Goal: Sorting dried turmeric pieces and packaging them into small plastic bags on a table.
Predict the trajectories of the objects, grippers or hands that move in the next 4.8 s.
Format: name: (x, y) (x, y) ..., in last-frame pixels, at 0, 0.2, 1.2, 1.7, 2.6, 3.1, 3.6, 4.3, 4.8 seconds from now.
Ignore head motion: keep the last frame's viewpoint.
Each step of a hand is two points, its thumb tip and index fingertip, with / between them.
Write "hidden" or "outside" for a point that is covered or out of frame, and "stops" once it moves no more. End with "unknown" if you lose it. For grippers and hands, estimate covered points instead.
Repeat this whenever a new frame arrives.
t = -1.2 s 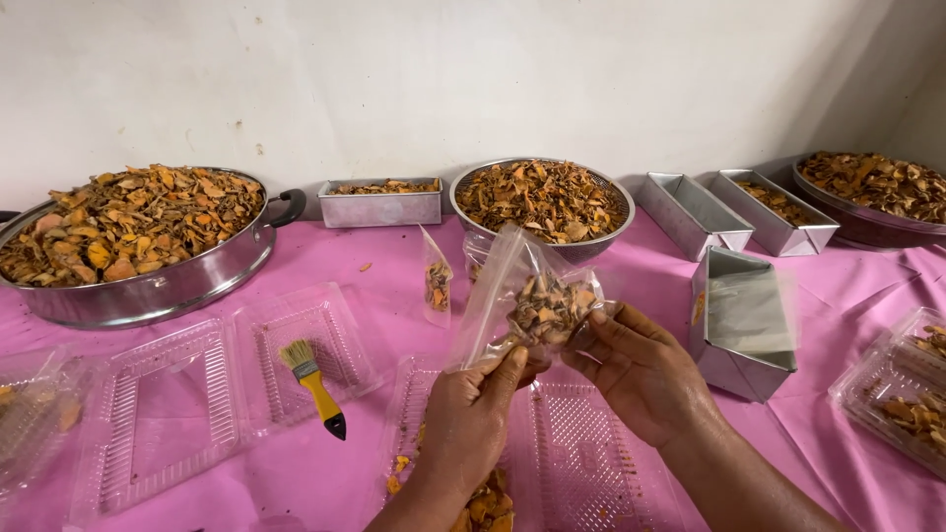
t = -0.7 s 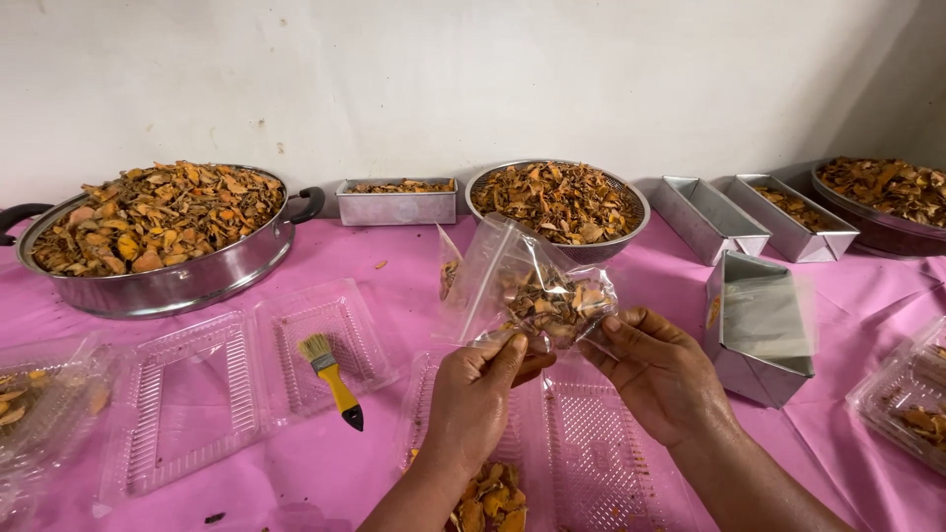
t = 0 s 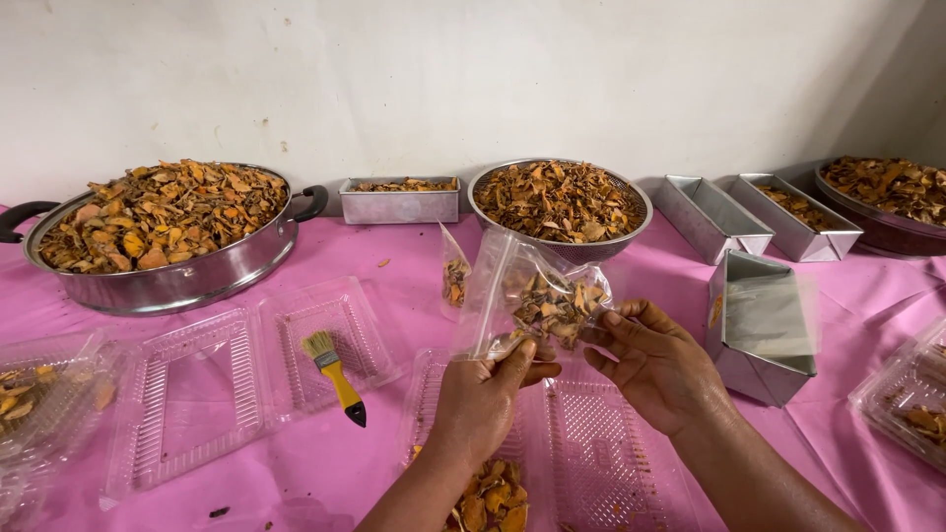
clear zip bag of dried turmeric pieces: (542, 300) (543, 298) (535, 293) (517, 299) (511, 304) (516, 295) (555, 280) (594, 318) (596, 317)
left hand: (531, 341)/(546, 362) (529, 338)/(546, 356) (529, 343)/(529, 328) (546, 371)/(538, 353) (531, 368)/(532, 372) (515, 358)/(522, 343) (508, 350)/(520, 343) (533, 364)/(529, 336) (532, 353)/(549, 343)
right hand: (611, 319)/(616, 315) (610, 321)/(620, 314) (608, 321)/(611, 322) (588, 341)/(592, 334) (594, 323)/(578, 323) (592, 326)/(577, 331) (598, 332)/(592, 333) (582, 342)/(560, 337) (583, 347)/(567, 358)

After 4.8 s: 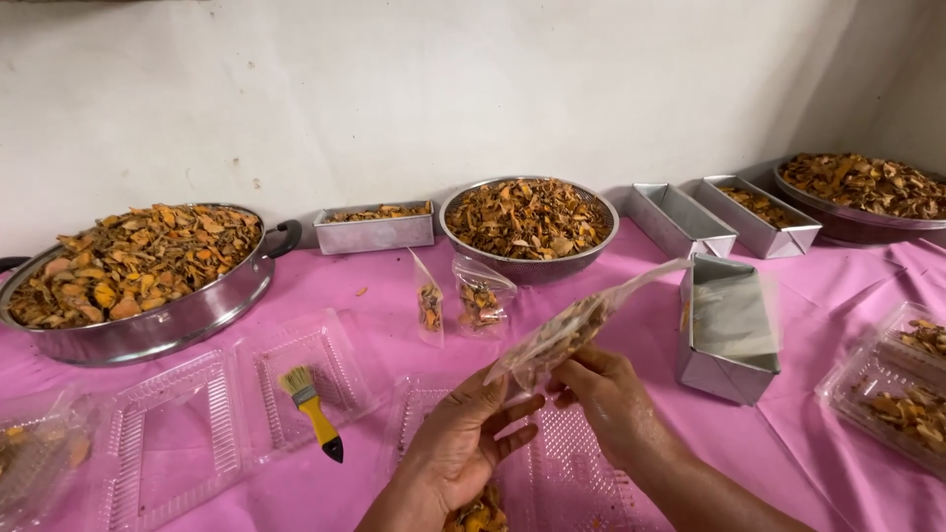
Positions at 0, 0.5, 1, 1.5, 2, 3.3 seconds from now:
clear zip bag of dried turmeric pieces: (565, 332) (581, 303) (518, 337) (564, 320) (579, 307) (568, 278)
left hand: (503, 374)/(522, 361) (483, 365)/(542, 350) (498, 379)/(505, 365) (529, 394)/(532, 386) (530, 399)/(527, 357) (450, 432)/(465, 387)
right hand: (556, 362)/(541, 374) (569, 359)/(556, 377) (537, 388)/(530, 357) (610, 307)/(565, 318) (627, 300)/(590, 303) (591, 312)/(584, 301)

